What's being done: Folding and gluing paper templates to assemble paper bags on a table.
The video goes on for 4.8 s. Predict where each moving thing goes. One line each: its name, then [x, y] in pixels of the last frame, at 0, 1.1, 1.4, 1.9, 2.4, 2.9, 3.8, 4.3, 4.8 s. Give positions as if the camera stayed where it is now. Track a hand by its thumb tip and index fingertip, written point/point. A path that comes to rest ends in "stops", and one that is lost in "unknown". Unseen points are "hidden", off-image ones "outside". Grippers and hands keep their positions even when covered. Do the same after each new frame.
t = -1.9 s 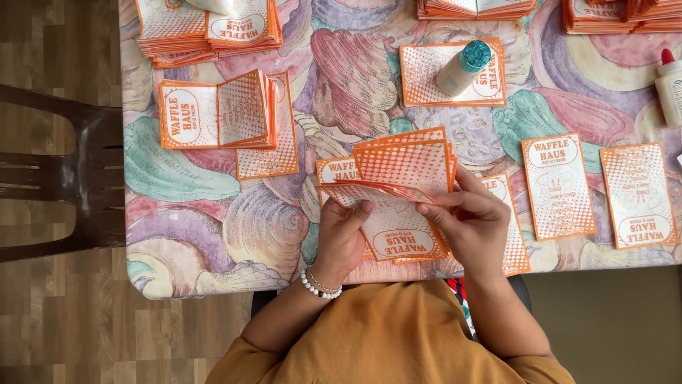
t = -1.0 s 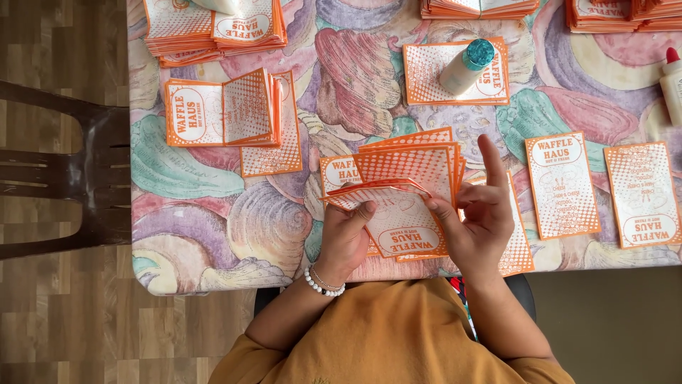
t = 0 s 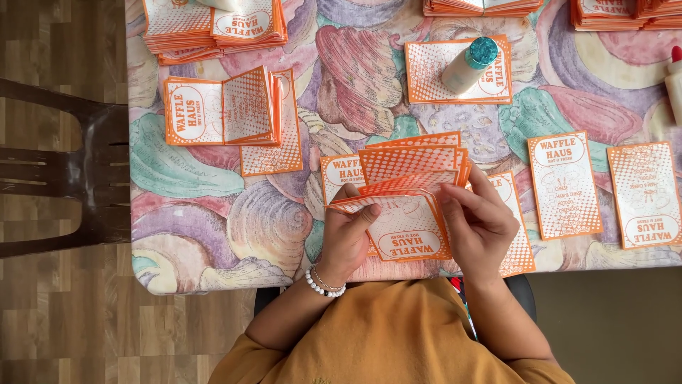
stack of orange printed paper bags: [403, 194] [418, 208] [424, 225] [415, 231] [404, 240] [403, 242] [417, 93] [423, 95] [564, 108]
left hand: [378, 203]/[361, 201] [385, 225]/[365, 231] [385, 235]/[369, 241] [380, 232]/[367, 240] [382, 235]/[365, 225] [387, 230]/[376, 212] [397, 116]/[396, 83] [403, 117]/[400, 96] [499, 155]/[502, 145]
right hand: [444, 192]/[445, 187] [429, 220]/[448, 219] [440, 233]/[495, 228] [465, 267]/[487, 243] [456, 280]/[476, 242] [456, 281]/[475, 244] [437, 118]/[440, 82] [435, 121]/[437, 91] [519, 149]/[520, 115]

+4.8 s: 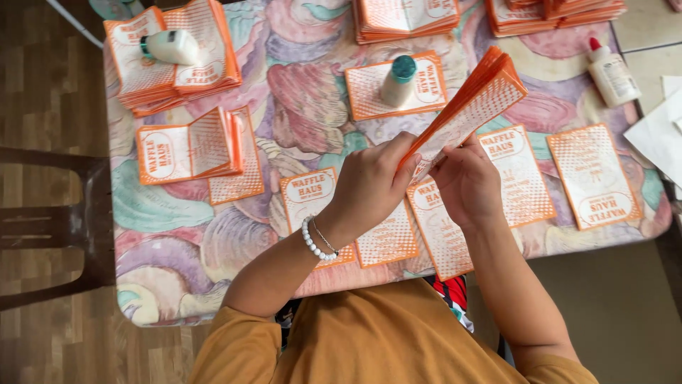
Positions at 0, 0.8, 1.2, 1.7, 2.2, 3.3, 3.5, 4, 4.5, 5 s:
stack of orange printed paper bags: [467, 109] [508, 112] [497, 99] [518, 71] [512, 70] [506, 84] stops
Waffle Haus paper bag template: [593, 176] [593, 176] [593, 176] [593, 176] [593, 176] [608, 184] [634, 215] [620, 179] [600, 187] [600, 187]
Waffle Haus paper bag template: [520, 176] [520, 176] [520, 176] [520, 176] [520, 176] [520, 176] [520, 176] [510, 165] [510, 162] [537, 163]
left hand: [415, 157]/[417, 148] [445, 137]/[425, 91] [463, 112]/[434, 81] [489, 126]/[513, 36] [485, 109]/[515, 30] [480, 214]/[486, 172] [495, 201]/[497, 185] [495, 209]/[492, 216] [500, 195]/[497, 200] [499, 195]/[491, 191]
right hand: [449, 151]/[445, 120] [540, 125]/[545, 104] [534, 120]/[540, 113] [561, 82]/[552, 83] [548, 67]/[587, 41] [655, 227]/[664, 228] outside [649, 200]/outside [553, 207]/[574, 193] [554, 206]/[570, 194]

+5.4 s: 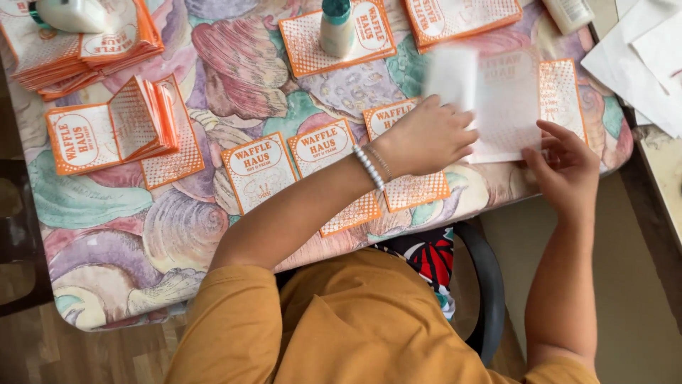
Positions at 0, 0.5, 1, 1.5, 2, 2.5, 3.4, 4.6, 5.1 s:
white glue bottle with red nozzle: [568, 13] [568, 13] [625, 3] [593, 56] [557, 116] [518, 183] [497, 173] [535, 172] [494, 196]
Waffle Haus paper bag template: [485, 105] [472, 120] [470, 124] [476, 123] [489, 129] [488, 119] [488, 115] [485, 104] [485, 104]
left hand: [475, 153]/[467, 142] [446, 169]/[467, 151] [446, 171]/[469, 152] [442, 166]/[471, 152] [449, 164]/[460, 142] [446, 168]/[459, 134] [443, 172]/[458, 129] [479, 182]/[464, 167] [432, 108]/[432, 109]
right hand: [530, 149]/[539, 125] [583, 58]/[596, 38] [628, 8]/[638, 20] unknown

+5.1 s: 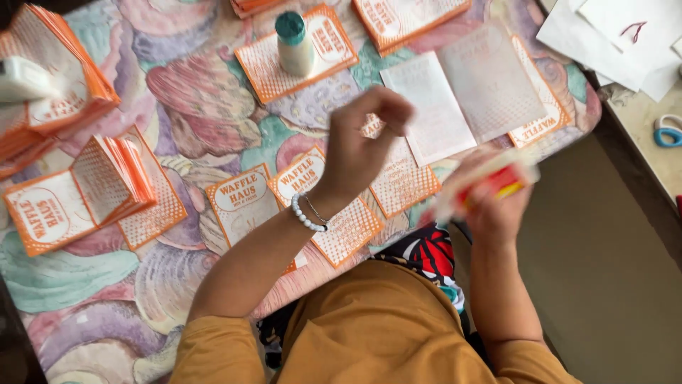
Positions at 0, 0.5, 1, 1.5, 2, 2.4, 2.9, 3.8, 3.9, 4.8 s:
white glue bottle with red nozzle: [490, 186] [325, 278] [304, 295] [303, 252] [367, 257] [367, 278] [402, 235] [481, 203] [512, 222] [531, 248]
Waffle Haus paper bag template: [399, 169] [399, 169] [399, 169] [399, 169] [399, 169] [399, 169] [389, 156] [362, 145] [357, 135] [357, 135]
Waffle Haus paper bag template: [325, 208] [325, 208] [325, 208] [325, 208] [316, 205] [318, 195] [320, 185] [297, 179] [301, 175] [301, 175]
Waffle Haus paper bag template: [243, 208] [223, 200] [220, 205] [259, 235] [239, 222] [248, 220] [233, 210] stops
left hand: [414, 113]/[415, 114] [261, 28]/[303, 54] [244, 26]/[287, 58] [122, 13]/[175, 46] [266, 227]/[245, 187] [289, 263]/[261, 195] [316, 246]/[324, 204] [369, 208]/[374, 178] [401, 213]/[402, 183] [457, 281]/[454, 295]
right hand: [474, 186]/[484, 177] [329, 293]/[316, 282] [311, 306]/[301, 291] [304, 272]/[294, 264] [347, 278]/[349, 262] [358, 287]/[360, 274] [385, 248]/[388, 226] [449, 214]/[451, 203] [489, 221]/[490, 211] [544, 254]/[524, 237]

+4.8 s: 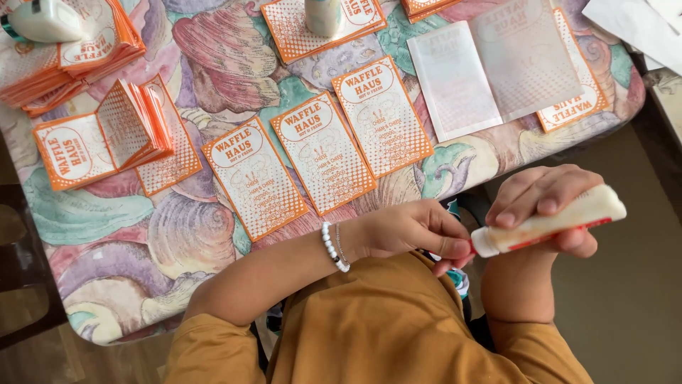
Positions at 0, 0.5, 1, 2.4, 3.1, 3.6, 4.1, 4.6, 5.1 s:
white glue bottle with red nozzle: [549, 222] [537, 170] [528, 133] [508, 123] [525, 117] [527, 116] [525, 115] [558, 109] [576, 117]
Waffle Haus paper bag template: [491, 66] [491, 66] [491, 66] [477, 68] [480, 72] [479, 75] [480, 76] [483, 79] [471, 72]
left hand: [466, 250]/[461, 266] [445, 155]/[462, 145] [429, 153]/[442, 135] [427, 158]/[433, 137] [425, 156]/[431, 137] [425, 163]/[434, 137] [424, 159]/[435, 136] [421, 154]/[437, 132] [385, 135]/[387, 147]
right hand: [562, 229]/[542, 211] [619, 262]/[637, 237] [498, 122]/[528, 116] [484, 104]/[503, 113] [505, 97]/[527, 105] [506, 97]/[536, 99] [503, 98]/[531, 102] [536, 92]/[575, 92] [572, 97]/[600, 99]

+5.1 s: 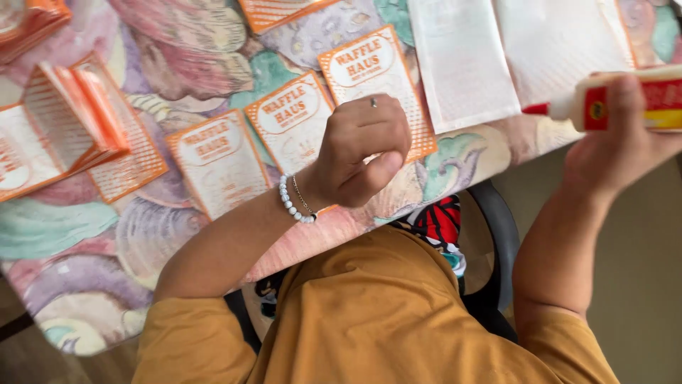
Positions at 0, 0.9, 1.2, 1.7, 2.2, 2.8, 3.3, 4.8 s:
white glue bottle with red nozzle: [623, 103] [414, 169] [323, 197] [664, 190] [639, 113] [665, 109] [652, 129] [496, 112]
Waffle Haus paper bag template: [511, 53] [511, 53] [511, 53] [505, 53] [509, 49] [497, 43] [489, 37] [487, 46]
Waffle Haus paper bag template: [218, 165] [244, 171] [251, 189] [243, 171] stops
right hand: [624, 77]/[657, 82] [298, 241]/[262, 225] [343, 224]/[321, 197] [644, 183]/[674, 164] [619, 87]/[645, 90] [649, 81]/outside [624, 113]/[662, 105] [468, 94]/[485, 98]

